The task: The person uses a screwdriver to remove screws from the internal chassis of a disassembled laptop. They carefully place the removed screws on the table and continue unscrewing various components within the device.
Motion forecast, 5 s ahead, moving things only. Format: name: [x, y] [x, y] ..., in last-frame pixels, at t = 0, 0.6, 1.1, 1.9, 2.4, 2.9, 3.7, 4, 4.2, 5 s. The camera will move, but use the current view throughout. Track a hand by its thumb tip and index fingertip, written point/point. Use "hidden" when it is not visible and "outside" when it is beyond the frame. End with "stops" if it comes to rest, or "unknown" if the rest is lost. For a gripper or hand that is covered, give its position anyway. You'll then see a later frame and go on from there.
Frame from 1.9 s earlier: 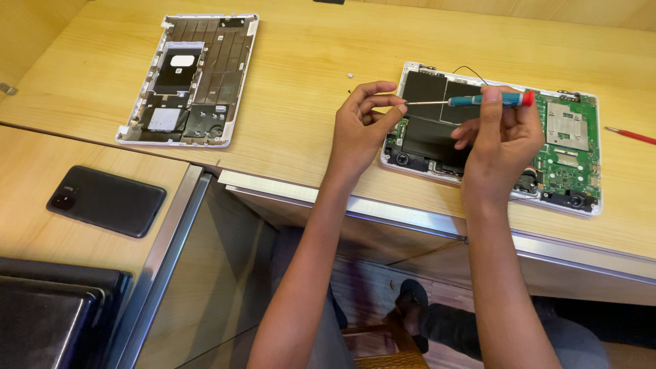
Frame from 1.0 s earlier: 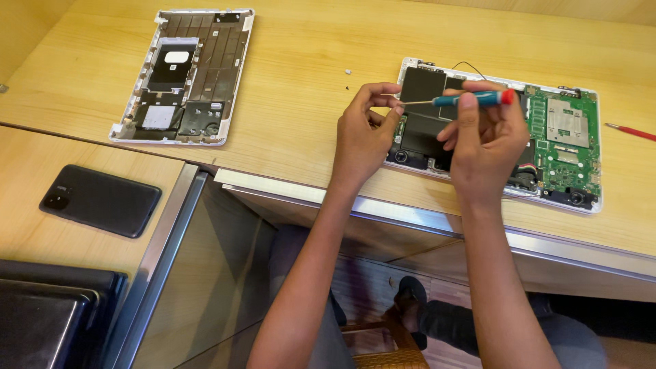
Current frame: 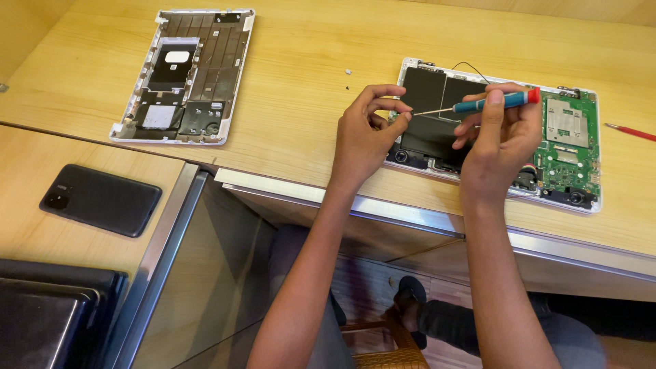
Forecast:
right hand: [498, 92]/[491, 94] [497, 92]/[492, 94] [495, 93]/[490, 96] [492, 91]/[488, 96] [492, 91]/[488, 96] [478, 89]/[481, 79] [489, 90]/[485, 90] [483, 88]/[483, 90] [484, 89]/[483, 87] [494, 89]/[489, 89]

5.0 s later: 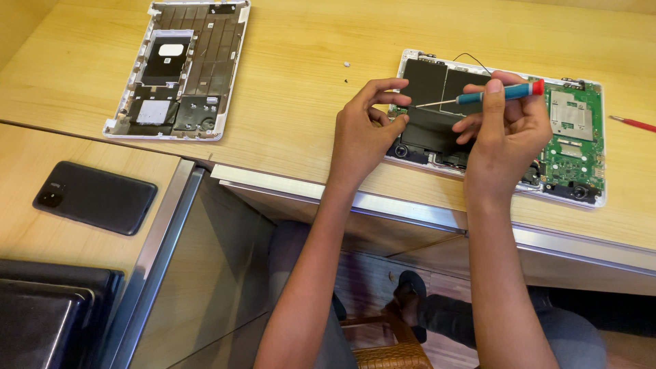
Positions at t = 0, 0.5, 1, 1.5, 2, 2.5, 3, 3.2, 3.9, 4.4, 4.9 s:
teal precision screwdriver with red cap: [477, 97] [572, 123] outside [637, 187] [631, 182] [634, 168] [635, 167] [635, 166] [630, 167] stops
left hand: [403, 119]/[406, 86] [396, 119]/[411, 92] [404, 119]/[413, 93] [404, 120]/[414, 97] stops
right hand: [497, 81]/[492, 80] [608, 111]/[598, 111] outside outside outside [626, 149]/[638, 152] [627, 147]/[639, 150] [627, 145]/[638, 150] [620, 146]/[633, 155] [627, 147]/[641, 156] [621, 145]/[635, 150]

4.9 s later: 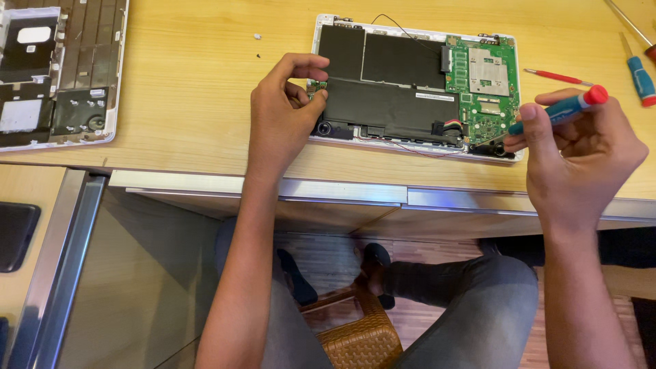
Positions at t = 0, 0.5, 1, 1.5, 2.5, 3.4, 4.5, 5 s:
teal precision screwdriver with red cap: [535, 120] [554, 95] [529, 91] [527, 105] [531, 94] [541, 104] [536, 112] [547, 104]
left hand: [321, 95]/[327, 67] [605, 88]/[585, 87] [585, 90]/[599, 63] [591, 99]/[611, 77] [575, 93]/[603, 42] [451, 119]/[466, 112] [448, 117]/[463, 114] [472, 142]/[469, 133]
right hand: [527, 97]/[540, 102] [529, 94]/[548, 117] [533, 98]/[550, 94] [539, 116]/[537, 122] [537, 101]/[529, 110] [552, 92]/[565, 99] [546, 101]/[552, 103] [570, 88]/[576, 95]

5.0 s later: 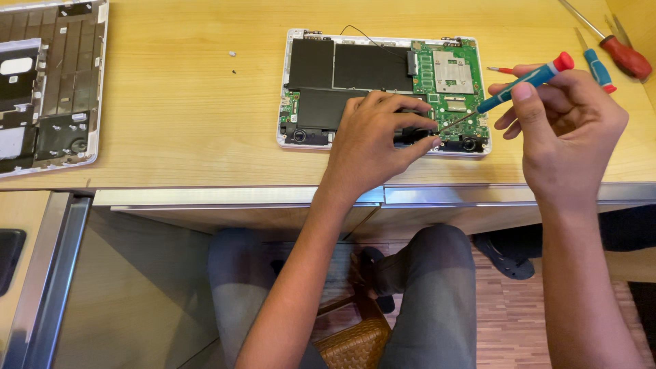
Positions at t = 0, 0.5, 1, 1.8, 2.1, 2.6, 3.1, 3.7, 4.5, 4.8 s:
teal precision screwdriver with red cap: [501, 98] [511, 95] [499, 99] [498, 100] [496, 100] [498, 102] [487, 104] [501, 105] [497, 100] [493, 103]
left hand: [438, 139]/[436, 131] [426, 131]/[434, 131] [424, 125]/[432, 123] [424, 122]/[428, 121] [424, 122]/[428, 120] [424, 121]/[427, 119] [421, 121]/[427, 117] [423, 112]/[429, 112] stops
right hand: [520, 82]/[527, 88] [535, 78]/[534, 85] [521, 85]/[525, 93] [520, 88]/[524, 91] [518, 89]/[524, 86] [519, 92]/[526, 91] [485, 101]/[511, 92] [512, 95]/[529, 96] [507, 94]/[521, 91] [498, 99]/[517, 91]

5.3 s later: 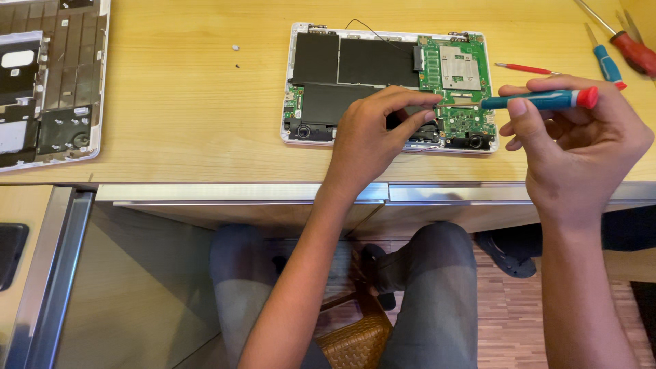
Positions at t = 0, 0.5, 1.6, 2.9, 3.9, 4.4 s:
teal precision screwdriver with red cap: [505, 101] [514, 112] [508, 118] [500, 120] [509, 113] [508, 111]
left hand: [432, 115]/[439, 103] [427, 136]/[441, 99] [428, 134]/[441, 105] [427, 133]/[441, 107] [438, 135]/[440, 134] [437, 132]/[438, 134]
right hand: [511, 94]/[533, 92] [523, 99]/[540, 100] [506, 103]/[524, 103] [497, 104]/[511, 101] [520, 89]/[533, 93] [516, 88]/[530, 92]

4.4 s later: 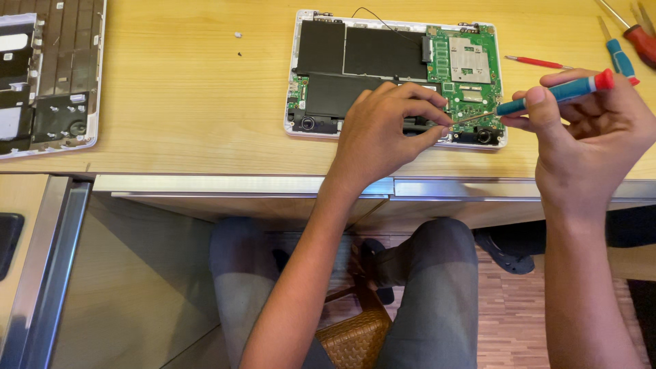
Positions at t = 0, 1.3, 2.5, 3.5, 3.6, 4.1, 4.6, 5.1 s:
teal precision screwdriver with red cap: [521, 105] [496, 115] [515, 110] [506, 109] [502, 110] [498, 113] [504, 113] [512, 113]
left hand: [446, 125]/[447, 127] [417, 116]/[448, 112] [433, 123]/[446, 114] [428, 119]/[447, 113] [428, 119]/[446, 113] [428, 120]/[447, 112] [428, 119]/[447, 112] [428, 122]/[451, 115]
right hand: [531, 80]/[545, 85] [499, 99]/[518, 103] [527, 89]/[540, 94] [508, 94]/[531, 100] [500, 96]/[524, 99] [495, 100]/[520, 102] [506, 98]/[530, 105] [520, 95]/[548, 103]

